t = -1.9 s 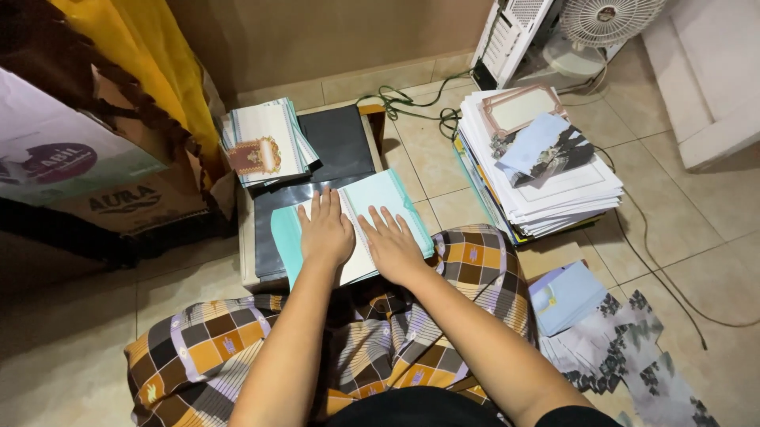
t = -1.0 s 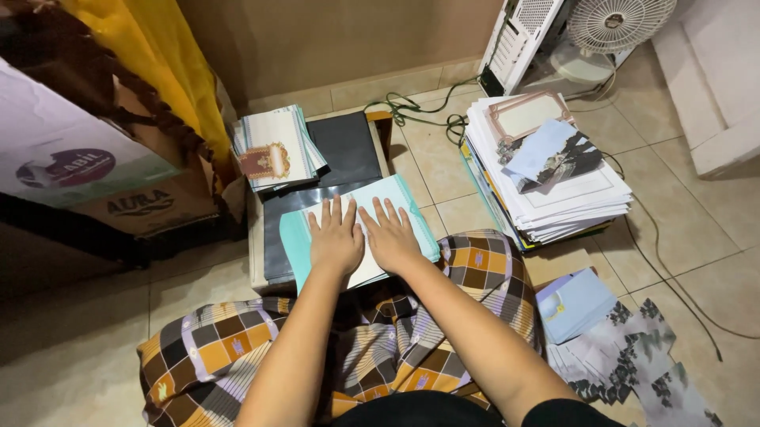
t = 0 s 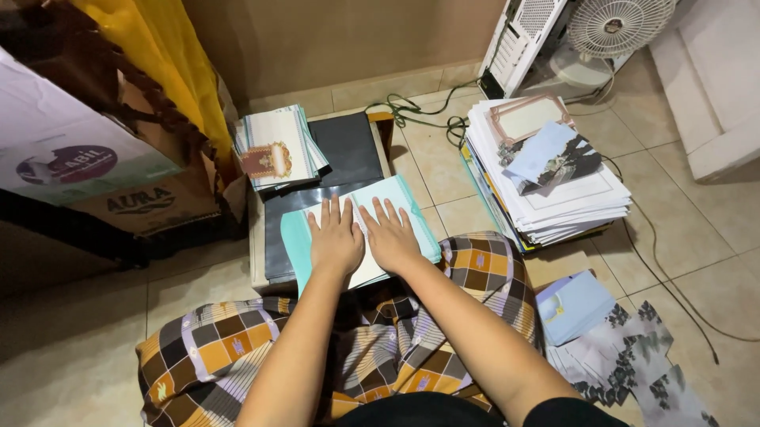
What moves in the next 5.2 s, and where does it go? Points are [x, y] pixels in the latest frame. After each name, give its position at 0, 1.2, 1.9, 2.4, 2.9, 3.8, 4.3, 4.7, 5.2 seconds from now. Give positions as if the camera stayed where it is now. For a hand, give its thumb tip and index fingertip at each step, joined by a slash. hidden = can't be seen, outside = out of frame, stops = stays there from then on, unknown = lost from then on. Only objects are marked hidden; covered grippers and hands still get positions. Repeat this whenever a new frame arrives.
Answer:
left hand: [355, 226]/[347, 202] [351, 224]/[339, 202] [349, 226]/[339, 203] [358, 233]/[352, 210] [361, 221]/[357, 200] [352, 238]/[353, 219] [357, 233]/[354, 213] stops
right hand: [371, 229]/[362, 210] [366, 219]/[357, 198] [359, 218]/[344, 200] [373, 243]/[357, 222] [379, 240]/[366, 219] [385, 235]/[368, 228] [393, 229]/[367, 233] [394, 234]/[369, 234] [397, 232]/[374, 234]

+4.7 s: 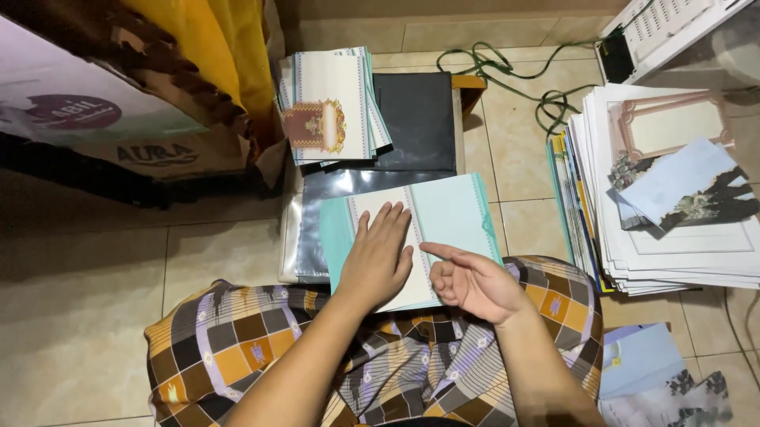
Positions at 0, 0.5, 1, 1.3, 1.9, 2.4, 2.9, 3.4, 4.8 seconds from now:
cream and teal invitation card: [391, 247] [388, 247] [384, 245] [395, 260] [391, 229] [386, 250] [391, 254] [393, 244] [382, 249]
left hand: [410, 247]/[407, 211] [416, 250]/[408, 215] [397, 250]/[420, 210] [395, 257]/[404, 245] [372, 236]/[340, 195] [405, 239]/[401, 204] [408, 252]/[409, 217] [402, 244]/[404, 207] [389, 237]/[393, 202]
right hand: [455, 254]/[423, 243] [458, 248]/[428, 241] [441, 252]/[413, 246] [453, 250]/[428, 238] [441, 251]/[441, 220] [422, 272]/[413, 245] [431, 251]/[414, 218] [421, 230]/[410, 198] [412, 227]/[404, 196]

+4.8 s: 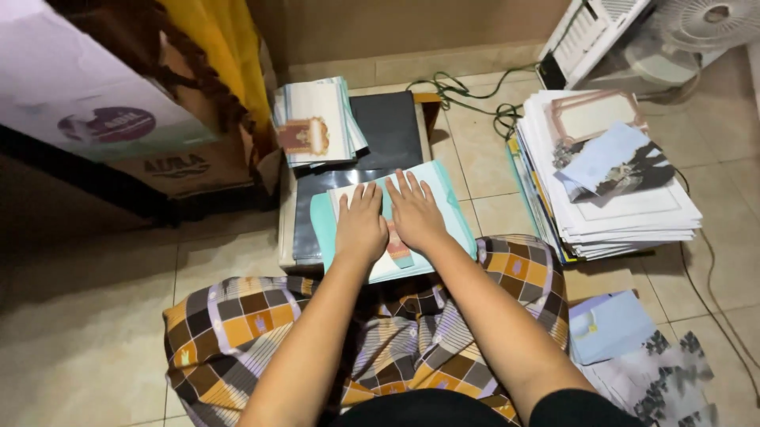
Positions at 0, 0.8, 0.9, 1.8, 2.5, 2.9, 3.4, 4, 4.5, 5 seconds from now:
left hand: [378, 215]/[378, 189] [380, 216]/[373, 189] [380, 215]/[374, 188] [372, 210]/[381, 204] [384, 213]/[389, 206] [388, 219]/[390, 197] stops
right hand: [396, 205]/[387, 182] [406, 226]/[388, 202] [415, 243]/[396, 218] [399, 246]/[403, 207] [419, 210]/[407, 209] [405, 235]/[395, 216] [401, 220]/[393, 195] [398, 211]/[390, 188] [399, 205]/[389, 182] [417, 248]/[402, 221]

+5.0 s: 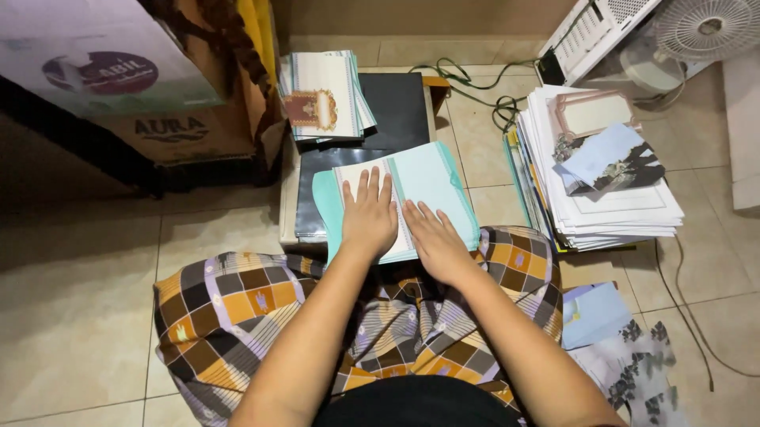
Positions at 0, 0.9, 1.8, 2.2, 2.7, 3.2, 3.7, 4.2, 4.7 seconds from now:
cream and teal invitation card: [373, 211] [376, 209] [355, 218] [356, 99] [333, 92] [326, 96] stops
cream and teal invitation card: [423, 187] [423, 187] [423, 187] [423, 187] [423, 187] [411, 194] [408, 179] [407, 187] [393, 195]
left hand: [392, 204]/[387, 178] [394, 205]/[390, 180] [389, 261]/[392, 239] [327, 147]/[336, 102] [351, 140]/[353, 112] [405, 197]/[407, 179] [397, 197]/[398, 192] [387, 191]/[391, 184] [374, 202]/[376, 173]
right hand: [416, 235]/[402, 207] [406, 206]/[394, 178] [427, 203]/[414, 195] [423, 206]/[413, 197] [424, 207]/[414, 197] [454, 209]/[467, 203] [423, 224]/[413, 192] [452, 211]/[436, 178] [439, 197]/[441, 170]

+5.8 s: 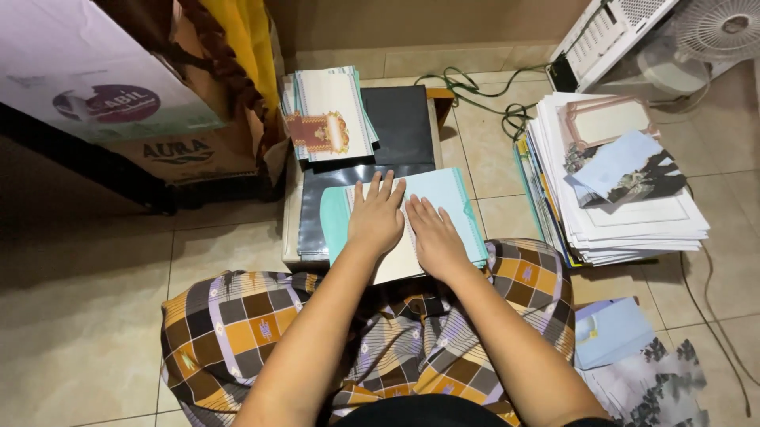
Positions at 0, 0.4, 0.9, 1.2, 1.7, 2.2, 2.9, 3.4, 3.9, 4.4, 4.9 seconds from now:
cream and teal invitation card: [394, 229] [390, 225] [392, 228] [395, 228] [388, 226] [394, 230] [388, 232] [384, 227] [377, 226] [379, 231] [399, 193]
left hand: [394, 209]/[403, 184] [397, 202]/[393, 177] [391, 203]/[388, 179] [391, 204]/[390, 180] [390, 203]/[387, 178] [400, 213]/[399, 188] [392, 211]/[390, 187] [394, 228]/[391, 201] [386, 220]/[387, 195] [379, 227]/[385, 193] [371, 205]/[364, 189]
right hand: [422, 232]/[407, 202] [426, 242]/[412, 214] [417, 236]/[399, 210] [416, 221]/[399, 195] [414, 237]/[401, 211] [413, 217]/[405, 192] [420, 237]/[398, 212] [409, 202]/[393, 178] [409, 266]/[413, 248] [416, 248]/[421, 251] [440, 218]/[468, 191]

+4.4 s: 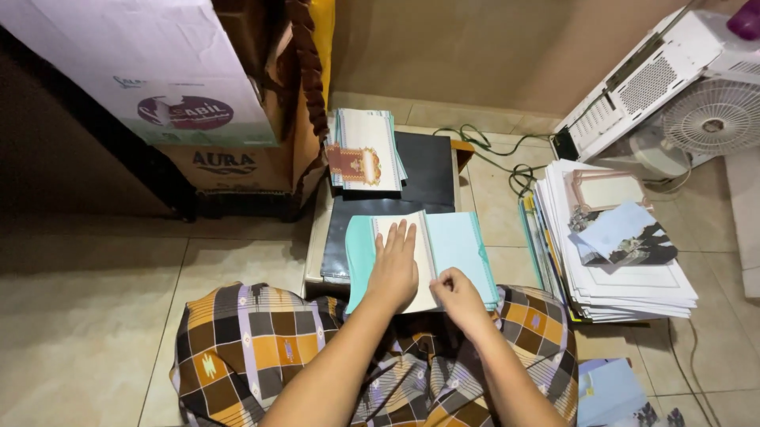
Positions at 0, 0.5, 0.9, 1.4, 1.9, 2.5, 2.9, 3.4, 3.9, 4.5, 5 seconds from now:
cream and teal invitation card: [404, 261] [438, 229] [407, 256] [395, 259] [393, 262] [390, 261] [394, 259] [388, 259] [394, 263] [391, 260] [391, 257]
left hand: [404, 258]/[412, 226] [408, 235]/[401, 220] [411, 249]/[414, 219] [414, 252]/[411, 229] [409, 253]/[406, 227] [410, 255]/[406, 228] [409, 253]/[405, 226] [406, 249]/[402, 223] [418, 247]/[412, 222] [412, 253]/[409, 226] [409, 260]/[404, 232]
right hand: [432, 283]/[435, 286] [465, 257]/[492, 235] [439, 275]/[435, 252] [441, 297]/[422, 266] [431, 268]/[417, 241] [422, 256]/[408, 231] [428, 261]/[408, 234] [430, 273]/[420, 247] [430, 270]/[423, 246] [425, 260]/[415, 237] [423, 252]/[413, 226]

